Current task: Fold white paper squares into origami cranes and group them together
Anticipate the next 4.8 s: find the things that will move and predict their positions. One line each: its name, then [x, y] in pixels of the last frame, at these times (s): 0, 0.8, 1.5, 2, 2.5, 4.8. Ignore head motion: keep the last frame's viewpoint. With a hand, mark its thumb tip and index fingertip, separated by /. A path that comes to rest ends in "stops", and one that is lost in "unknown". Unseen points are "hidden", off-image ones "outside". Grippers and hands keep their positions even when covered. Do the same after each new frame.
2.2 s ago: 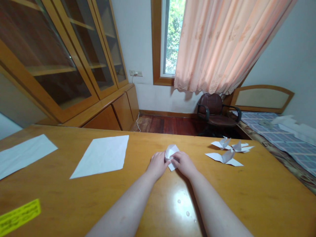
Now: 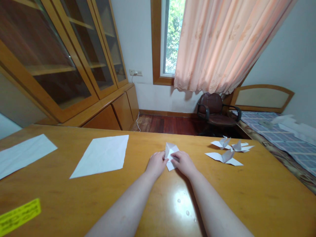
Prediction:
partly folded white origami paper: [171, 156] [170, 158] [169, 157] [174, 164] [173, 168] [172, 166]
left hand: [167, 160]/[165, 161] [167, 158]/[167, 160] [164, 158]/[164, 151] [168, 162]/[170, 162] [170, 164]/[173, 158] unknown
right hand: [172, 160]/[170, 157] [172, 163]/[170, 155] [174, 160]/[174, 148] [177, 156]/[176, 155] [177, 158]/[177, 159] [174, 157]/[174, 160]

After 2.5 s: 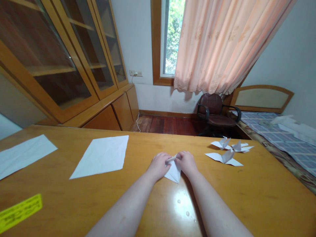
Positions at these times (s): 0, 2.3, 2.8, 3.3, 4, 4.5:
right hand: [177, 159]/[177, 160] [174, 157]/[174, 161] [173, 158]/[174, 160] [173, 158]/[174, 160] [176, 159]/[175, 152] [174, 159]/[174, 160]

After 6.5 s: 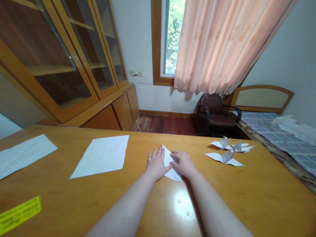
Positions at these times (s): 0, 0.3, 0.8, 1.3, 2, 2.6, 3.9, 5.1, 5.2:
left hand: [172, 166]/[164, 148] [170, 161]/[166, 146] [165, 155]/[165, 145] [168, 155]/[168, 147] [167, 170]/[180, 157] [166, 162]/[176, 150] [169, 155]/[167, 147] [166, 159]/[168, 153] [167, 160]/[169, 155]
right hand: [171, 163]/[170, 154] [171, 162]/[170, 157] [171, 161]/[170, 158] [172, 155]/[170, 159] [176, 153]/[171, 154] [171, 158]/[168, 155] [176, 153]/[175, 159] [176, 158]/[175, 155] [175, 158]/[174, 155]

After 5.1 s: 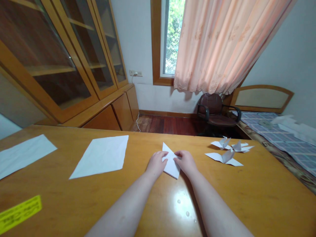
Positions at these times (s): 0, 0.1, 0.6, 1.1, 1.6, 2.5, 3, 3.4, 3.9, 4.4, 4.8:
partly folded white origami paper: [171, 161] [171, 162] [171, 162] [171, 161] [172, 162] [170, 159] [170, 160] [174, 161] [178, 160] [175, 159] [174, 157]
left hand: [166, 160]/[168, 153] [167, 160]/[169, 155] [173, 169]/[174, 156] [172, 166]/[169, 162] [177, 180]/[175, 156] [162, 161]/[168, 154] [163, 160]/[168, 156] [170, 158]/[170, 159] [176, 170]/[178, 159] [176, 170]/[173, 163] [175, 168]/[173, 160]
right hand: [175, 158]/[175, 155] [175, 158]/[174, 155] [175, 157]/[173, 156] [174, 158]/[173, 156] [175, 156]/[174, 154] [176, 153]/[172, 154] [176, 157]/[173, 157] [180, 153]/[179, 156] [182, 152]/[182, 153] [178, 153]/[178, 154] [178, 151]/[178, 153]

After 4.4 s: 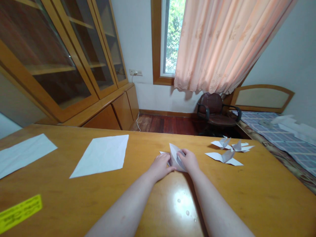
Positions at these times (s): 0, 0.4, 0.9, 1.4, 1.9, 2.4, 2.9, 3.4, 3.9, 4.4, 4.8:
left hand: [176, 170]/[173, 162] [175, 167]/[173, 159] [172, 165]/[171, 159] [173, 165]/[172, 159] [172, 163]/[172, 159] [172, 163]/[171, 161] [172, 164]/[171, 161] [170, 163]/[170, 159] [169, 161]/[170, 159] [172, 164]/[170, 159] [169, 162]/[169, 158]
right hand: [178, 153]/[178, 154] [178, 151]/[178, 152] [171, 160]/[172, 164] [172, 160]/[173, 165] [173, 159]/[176, 165] [172, 159]/[173, 162] [172, 158]/[172, 162] [175, 155]/[174, 153] [173, 158]/[174, 152] [173, 161]/[176, 144] [173, 162]/[178, 143]

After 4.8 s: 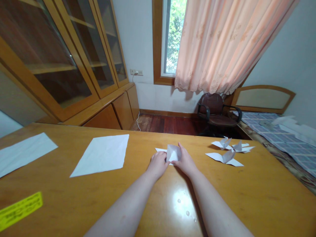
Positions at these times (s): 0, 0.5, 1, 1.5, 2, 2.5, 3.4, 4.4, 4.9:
partly folded white origami paper: [172, 154] [171, 154] [170, 155] [168, 155] [169, 155] [168, 156] stops
left hand: [170, 162]/[169, 158] [166, 157]/[165, 156] [163, 152]/[163, 157] [159, 148]/[161, 150] [163, 150]/[163, 152] [160, 152]/[160, 150] [168, 157]/[165, 155] stops
right hand: [173, 162]/[178, 143] [172, 163]/[178, 143] [172, 164]/[176, 146] [172, 164]/[174, 148] [172, 164]/[172, 150] [171, 165]/[170, 150] [171, 166]/[167, 162] [171, 163]/[169, 159] [171, 164]/[169, 158]

